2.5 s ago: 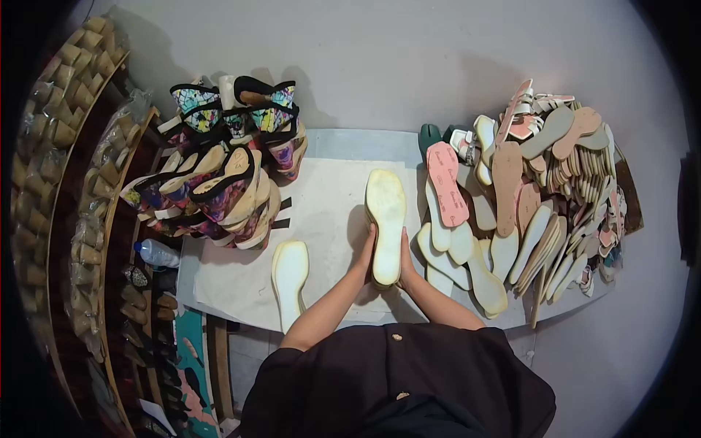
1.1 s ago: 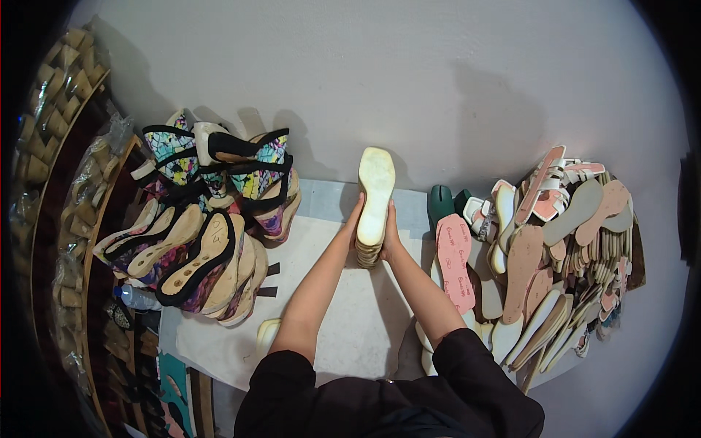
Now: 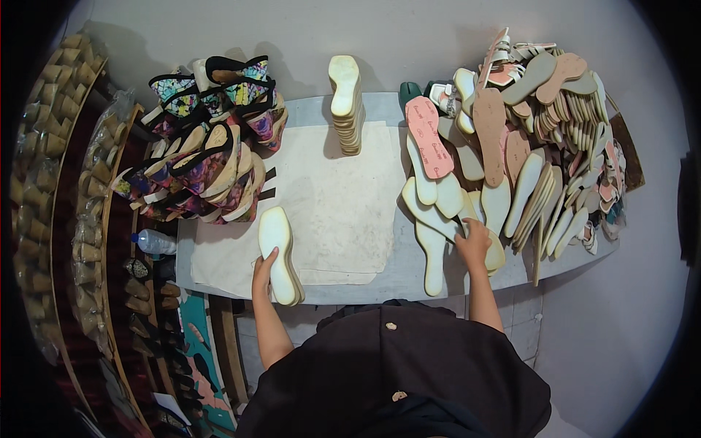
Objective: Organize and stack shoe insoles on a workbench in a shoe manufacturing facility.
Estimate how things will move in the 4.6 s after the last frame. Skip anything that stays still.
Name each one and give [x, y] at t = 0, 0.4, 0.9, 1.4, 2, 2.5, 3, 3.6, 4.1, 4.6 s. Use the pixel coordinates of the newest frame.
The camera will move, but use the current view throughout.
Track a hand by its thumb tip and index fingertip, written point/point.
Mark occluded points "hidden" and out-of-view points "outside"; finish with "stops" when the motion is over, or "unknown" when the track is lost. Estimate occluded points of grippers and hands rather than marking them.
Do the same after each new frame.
stack of cream insoles: [280, 255] [289, 252] [355, 222] stops
white insole: [428, 214] [424, 210] [426, 223] [351, 216] [356, 220] [356, 220] hidden hidden hidden hidden
white insole with grey underside: [449, 194] [449, 194] [449, 194] [449, 194] [440, 184] [474, 183] [361, 217] [354, 211] [357, 219] [357, 219]
left hand: [276, 249]/[268, 254] [288, 249]/[287, 255] [353, 216]/[347, 219] [322, 216]/[317, 213] [377, 235]/[373, 209] [372, 221]/[360, 191] [349, 231]/[346, 226] [342, 228]/[336, 222] [370, 230]/[365, 206] [371, 228]/[366, 204]
right hand: [458, 238]/[466, 222] [440, 244]/[452, 225] [435, 253]/[435, 245] [356, 249]/[375, 235] [444, 199]/[461, 194] [509, 182]/[531, 174] [371, 179]/[387, 159] [350, 247]/[367, 204] [454, 237]/[466, 219] [422, 205]/[428, 208]

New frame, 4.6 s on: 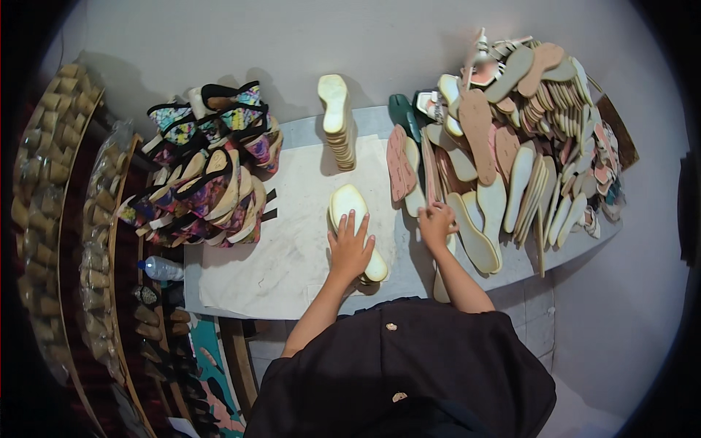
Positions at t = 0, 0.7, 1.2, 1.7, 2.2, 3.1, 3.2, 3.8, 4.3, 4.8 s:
white insole: [414, 188] [449, 168] [358, 213] [356, 224] [353, 229] [353, 228] [353, 228] [353, 228] hidden hidden
white insole: [518, 184] [518, 184] [518, 184] [518, 184] [518, 184] [520, 190] [520, 192] [485, 177] [358, 221] [349, 225]
pink printed insole: [429, 173] [428, 188] stops
left hand: [371, 239]/[364, 217] [366, 230]/[358, 208] [353, 214]/[352, 214] [353, 229]/[329, 217] [355, 234]/[330, 208] [370, 240]/[359, 216] unknown
right hand: [418, 212]/[425, 213] [468, 223]/[471, 222] [389, 263]/[391, 264] [380, 276]/[389, 278] [376, 278]/[384, 260] [507, 223]/[520, 215] [507, 223]/[520, 217] [471, 212]/[490, 199] [368, 262]/[379, 228] [357, 265]/[363, 234]

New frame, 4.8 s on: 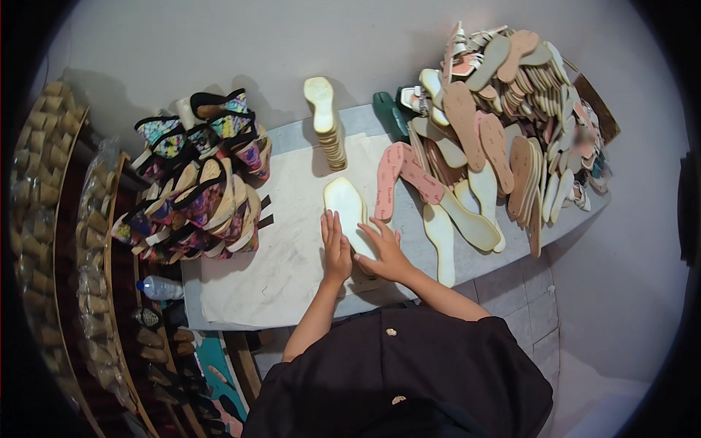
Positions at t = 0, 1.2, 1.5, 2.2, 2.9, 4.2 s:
bunch of tan-backed cream insoles: [525, 180] [525, 170] [514, 161] [352, 210] [352, 217] [363, 221]
bunch of grey-backed cream insoles: hidden hidden [529, 189] [529, 189] [529, 189] [481, 137]
left hand: [344, 236]/[335, 214] [369, 229]/[367, 215] [375, 222]/[374, 208] [340, 209]/[330, 199] [338, 221]/[321, 206] [395, 217]/[369, 177]
right hand: [361, 260]/[364, 229] [513, 199]/[524, 196] [507, 189]/[518, 186] [377, 256]/[380, 226] [364, 264]/[374, 234] [482, 179]/[493, 149]

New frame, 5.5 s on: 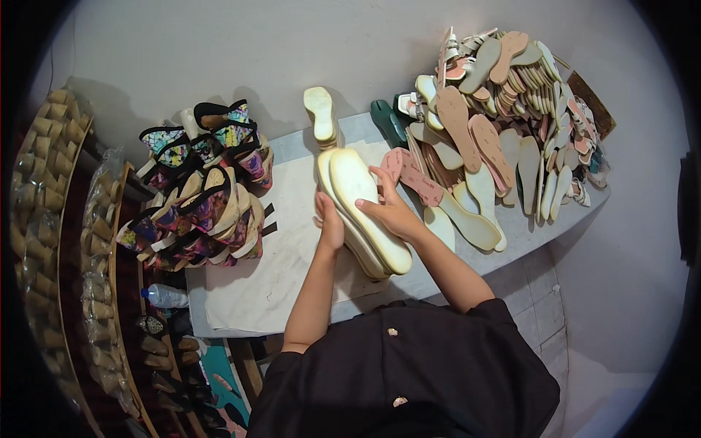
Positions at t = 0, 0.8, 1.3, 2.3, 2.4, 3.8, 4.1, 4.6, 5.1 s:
stack of cream insoles: [361, 216] [359, 227] [359, 226] [329, 250] [327, 256] [344, 254] [343, 253] [341, 254] [349, 237]
bunch of grey-backed cream insoles: [368, 208] [362, 224] [363, 222] hidden hidden hidden hidden hidden hidden
left hand: [318, 195]/[331, 182] [334, 222]/[330, 213] [331, 224]/[329, 215] [333, 271]/[299, 252] [319, 285]/[299, 267] [307, 260]/[307, 259] [315, 257]/[296, 254] [313, 257]/[307, 252] [269, 275]/[287, 250]
right hand: [357, 205]/[370, 170] [352, 226]/[370, 190] [350, 243]/[372, 192] [331, 262]/[357, 230] [332, 269]/[351, 234] [372, 235]/[378, 224] [362, 242]/[373, 225] [360, 236]/[368, 226] [395, 204]/[375, 201]

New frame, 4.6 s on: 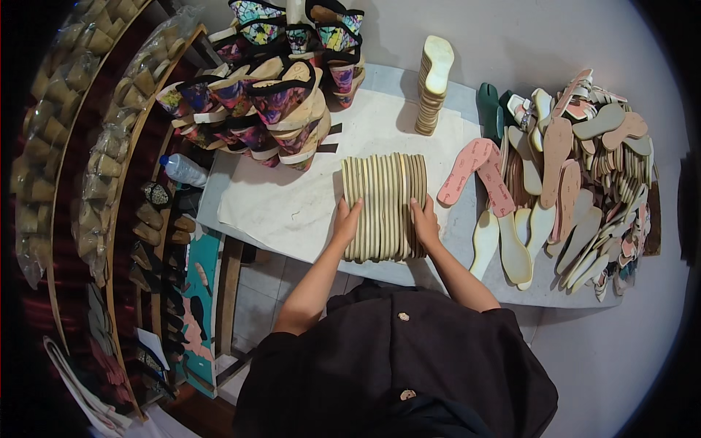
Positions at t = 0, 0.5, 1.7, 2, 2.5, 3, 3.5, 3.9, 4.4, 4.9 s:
stack of cream insoles: [384, 207] [408, 199] [382, 202] [382, 201] [379, 202] [367, 197] [405, 193] [403, 192] [404, 193] [390, 172]
left hand: [358, 198]/[353, 189] [311, 198]/[341, 181] [364, 208]/[337, 198] [390, 224]/[335, 196] [346, 211]/[348, 201] [344, 200]/[337, 183] [412, 198]/[406, 183] [360, 183]/[360, 175] [386, 196]/[401, 199] [380, 180]/[396, 183]
right hand: [414, 202]/[424, 195] [468, 194]/[450, 179] [403, 202]/[427, 181] [396, 221]/[430, 178] [412, 204]/[426, 193] [399, 207]/[397, 208] [427, 206]/[435, 198] [439, 196]/[433, 199] [416, 202]/[396, 204] [402, 181]/[383, 186]

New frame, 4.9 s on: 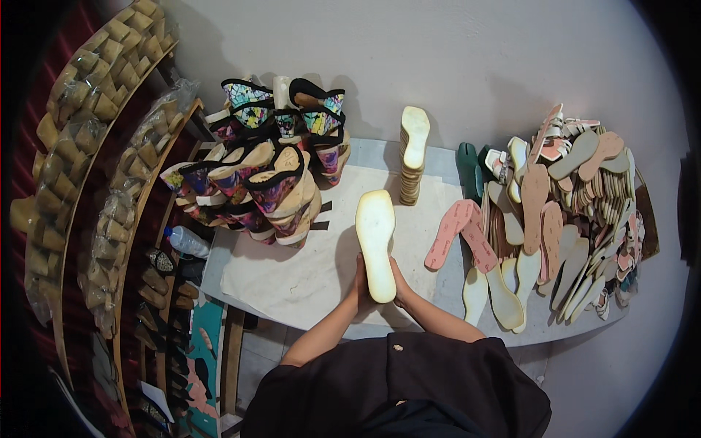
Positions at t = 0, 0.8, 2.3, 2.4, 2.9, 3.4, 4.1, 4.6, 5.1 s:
stack of cream insoles: [377, 245] [373, 161] [369, 144] stops
yellow-edged insole with grey underside: [503, 299] [503, 299] [503, 299] [503, 299] [501, 294] [524, 278] [417, 133] stops
left hand: [368, 253]/[383, 255] [360, 167]/[372, 169] [368, 226]/[361, 219] [378, 243]/[372, 233] [434, 288]/[434, 268] [475, 310]/[483, 280] [413, 169]/[406, 164] [377, 162]/[368, 146] [378, 161]/[368, 144]
right hand: [389, 253]/[372, 257] [380, 166]/[370, 170] [387, 235]/[384, 239] [402, 254]/[402, 255] [507, 315]/[525, 306] [552, 262]/[580, 231] [411, 194]/[416, 165] [413, 168]/[416, 147] unknown

